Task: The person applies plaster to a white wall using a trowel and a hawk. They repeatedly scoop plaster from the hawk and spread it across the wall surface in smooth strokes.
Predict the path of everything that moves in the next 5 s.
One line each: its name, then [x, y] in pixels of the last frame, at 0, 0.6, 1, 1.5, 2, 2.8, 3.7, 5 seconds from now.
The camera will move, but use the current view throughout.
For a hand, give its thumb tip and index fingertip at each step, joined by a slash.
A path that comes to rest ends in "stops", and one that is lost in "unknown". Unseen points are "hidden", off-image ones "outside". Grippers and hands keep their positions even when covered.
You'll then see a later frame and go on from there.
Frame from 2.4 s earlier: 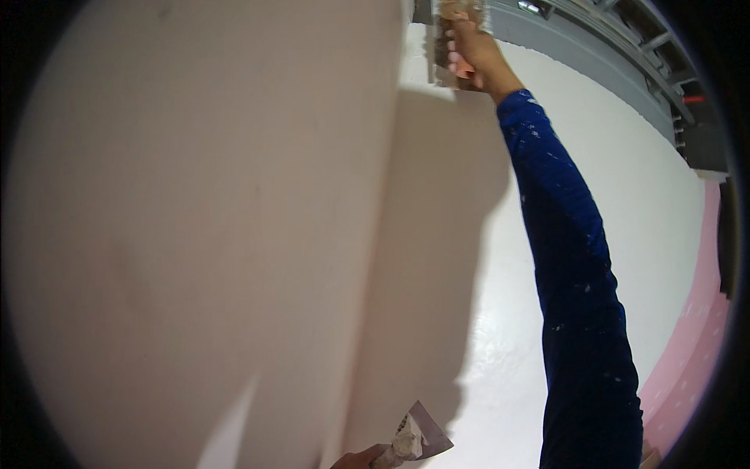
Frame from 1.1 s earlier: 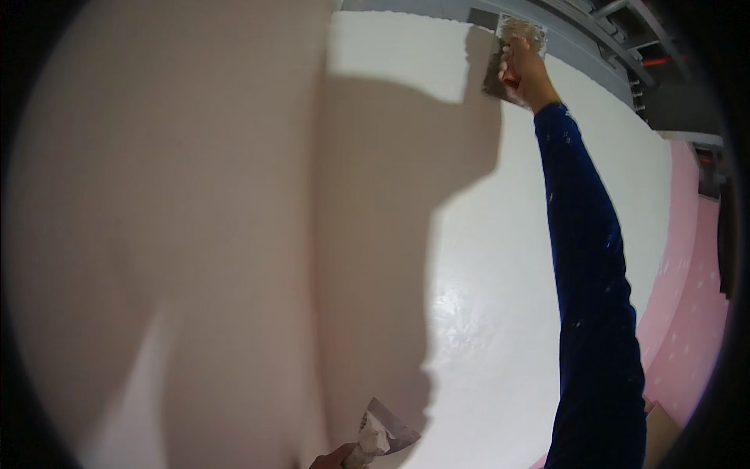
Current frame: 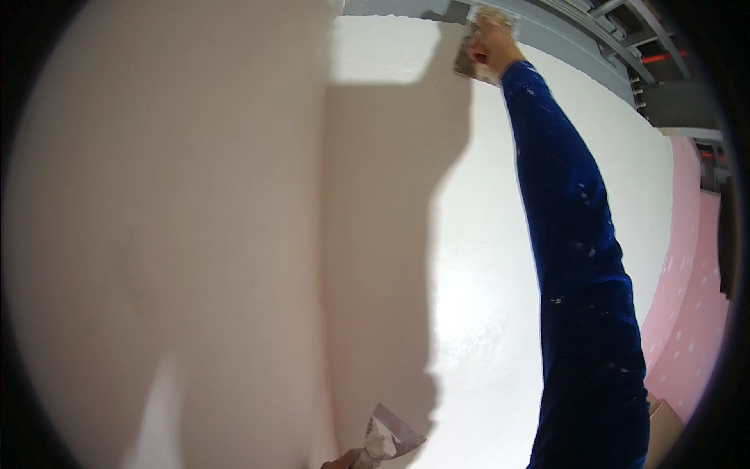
rectangular steel trowel with orange handle: [485, 46] [372, 27] [378, 37] [401, 52] [375, 42] [527, 52] [436, 4] [564, 329]
wide plaster-covered putty knife: [384, 440] [398, 438] [416, 427] [412, 437] [409, 433] [394, 441] [412, 444] [376, 451]
left hand: outside/[369, 457] outside/[388, 457] [401, 465]/[400, 446] outside/[390, 456] [388, 467]/[388, 451] outside/[374, 457] outside/[396, 458] outside/[350, 463]
right hand: [468, 21]/[468, 27] outside/[357, 21] [365, 14]/[361, 23] [389, 28]/[383, 47] [341, 25]/[347, 31] [517, 23]/[507, 34] outside [596, 348]/[583, 352]

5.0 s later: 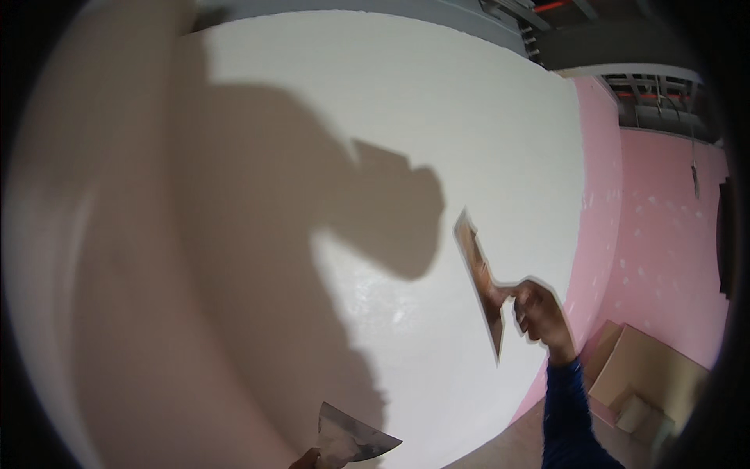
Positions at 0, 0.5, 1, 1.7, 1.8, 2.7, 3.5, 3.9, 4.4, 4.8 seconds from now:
rectangular steel trowel with orange handle: [482, 281] [420, 373] [415, 424] [442, 448] [452, 441] [488, 338] [517, 166] outside outside outside
wide plaster-covered putty knife: [345, 440] outside [402, 427] [393, 421] [377, 409] [403, 407] [361, 423] [327, 410] [347, 411] [332, 423]
left hand: outside/[327, 458] outside [388, 464]/[377, 462] [386, 446]/[378, 449] [363, 444]/[357, 441] [411, 467]/[378, 430] outside/[337, 454] [349, 457]/[317, 431] [369, 463]/[333, 441] outside/[326, 447]
right hand: [520, 293]/[510, 298] [447, 378]/[419, 372] [431, 423]/[422, 430] [460, 431]/[452, 445] [478, 428]/[469, 443] [501, 413]/[497, 395] [562, 215]/[526, 232] outside outside outside

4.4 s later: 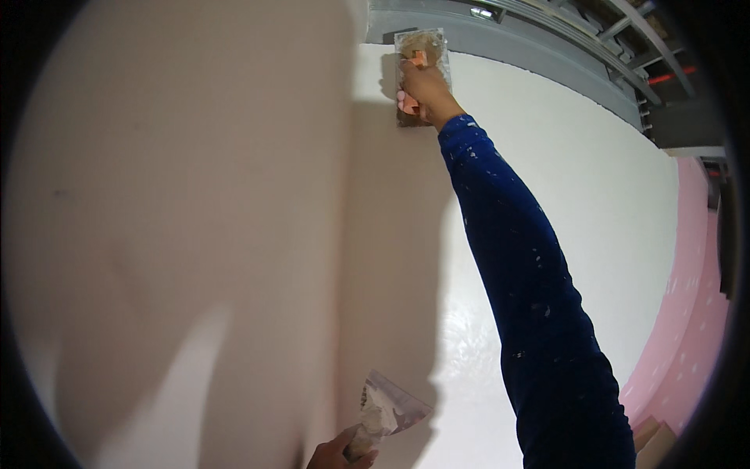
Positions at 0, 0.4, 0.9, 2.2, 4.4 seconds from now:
rectangular steel trowel with orange handle: [423, 77] [499, 92] [555, 99] [557, 138] [555, 103]
wide plaster-covered putty knife: [383, 413] [369, 418] [370, 416] [380, 418] [384, 424]
left hand: [378, 452]/[362, 430] [362, 454]/[354, 432] [361, 453]/[352, 433] [365, 455]/[360, 433] [373, 458]/[367, 441]
right hand: [401, 60]/[398, 72] [491, 71]/[487, 80] [564, 81]/[554, 91] [575, 121]/[562, 136] [552, 83]/[547, 88]

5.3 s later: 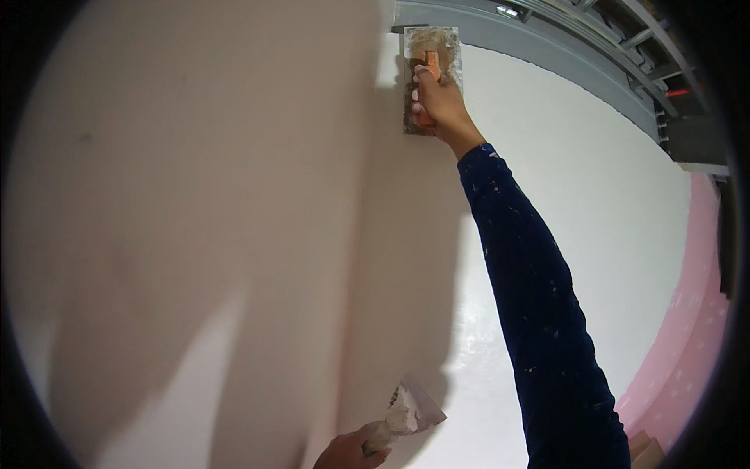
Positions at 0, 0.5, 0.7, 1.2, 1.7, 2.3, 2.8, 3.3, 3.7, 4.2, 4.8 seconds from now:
rectangular steel trowel with orange handle: [432, 80] [427, 79] [435, 72] [565, 110] [530, 351] [435, 406] [445, 396] [517, 232] [431, 74] [447, 63] [521, 73]
wide plaster-covered putty knife: [407, 414] [439, 431] [430, 446] [406, 444] [388, 433] [384, 436] [391, 438] [400, 422] [403, 424] [398, 432] [407, 426]
left hand: [389, 447]/[385, 430] [425, 465]/[423, 448] outside/[414, 461] outside/[384, 463] outside/[367, 453] outside/[370, 448] outside/[370, 452] outside/[377, 443] outside/[383, 444] outside/[380, 456] outside/[375, 454]
right hand: [417, 67]/[416, 80] [405, 62]/[399, 75] [399, 65]/[405, 73] [563, 83]/[559, 89] [531, 415]/[519, 420] outside [458, 452]/outside [531, 277]/[506, 306] [420, 49]/[410, 71] [433, 34]/[425, 57] [533, 51]/[516, 67]

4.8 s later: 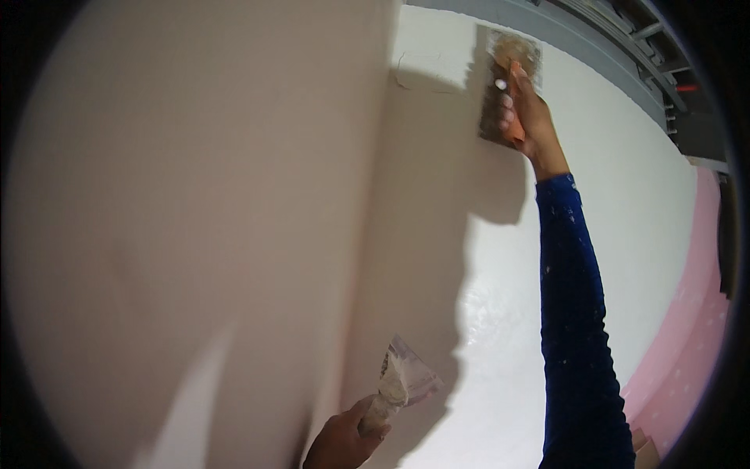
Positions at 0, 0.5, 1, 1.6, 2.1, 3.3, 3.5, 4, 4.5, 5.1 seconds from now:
rectangular steel trowel with orange handle: [510, 90] [443, 40] [480, 56] [450, 41] [431, 40] [431, 33] [427, 38] [495, 42] [466, 50] [417, 52]
left hand: [386, 424]/[373, 403] [393, 424]/[387, 404] [387, 430]/[384, 409] [382, 424]/[379, 408] [389, 423]/[392, 404] [386, 423]/[381, 404] stops
right hand: [520, 71]/[506, 85] [424, 24]/[422, 32] [459, 71]/[474, 50] [444, 13]/[438, 29] [409, 44]/[421, 9] [416, 10]/[413, 25] [398, 25]/[400, 29] [474, 56]/[489, 34] [456, 25]/[450, 41] [395, 31]/[393, 48]

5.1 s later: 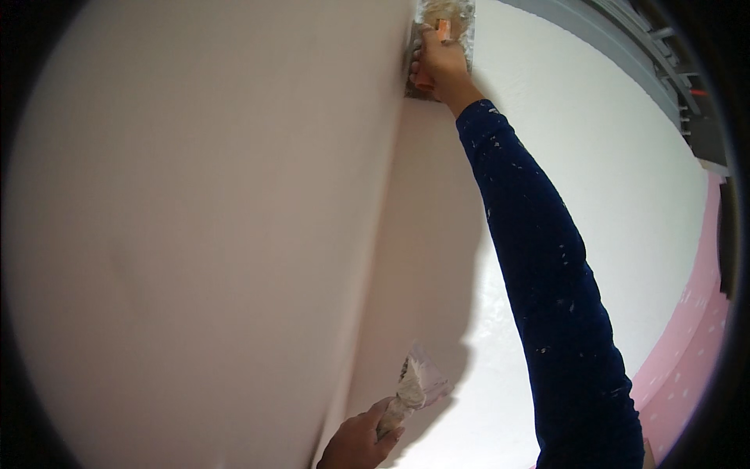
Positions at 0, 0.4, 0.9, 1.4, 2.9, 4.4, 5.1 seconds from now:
rectangular steel trowel with orange handle: [442, 47] [485, 58] [577, 97] [448, 36] [620, 133] [540, 298] [595, 122]
wide plaster-covered putty knife: [416, 386] [409, 384] [409, 383] [411, 383] [399, 383] [455, 343] [505, 332]
left hand: [397, 426]/[394, 404] [395, 423]/[395, 403] [391, 419]/[387, 400] [393, 420]/[393, 399] [387, 422]/[374, 406] [431, 386]/[425, 356] [495, 385]/[476, 350]
right hand: [419, 24]/[416, 42] [460, 74]/[476, 34] [575, 70]/[565, 80] [431, 14]/[429, 31] [638, 137]/[617, 137] [546, 349]/[536, 341] [604, 158]/[589, 154]

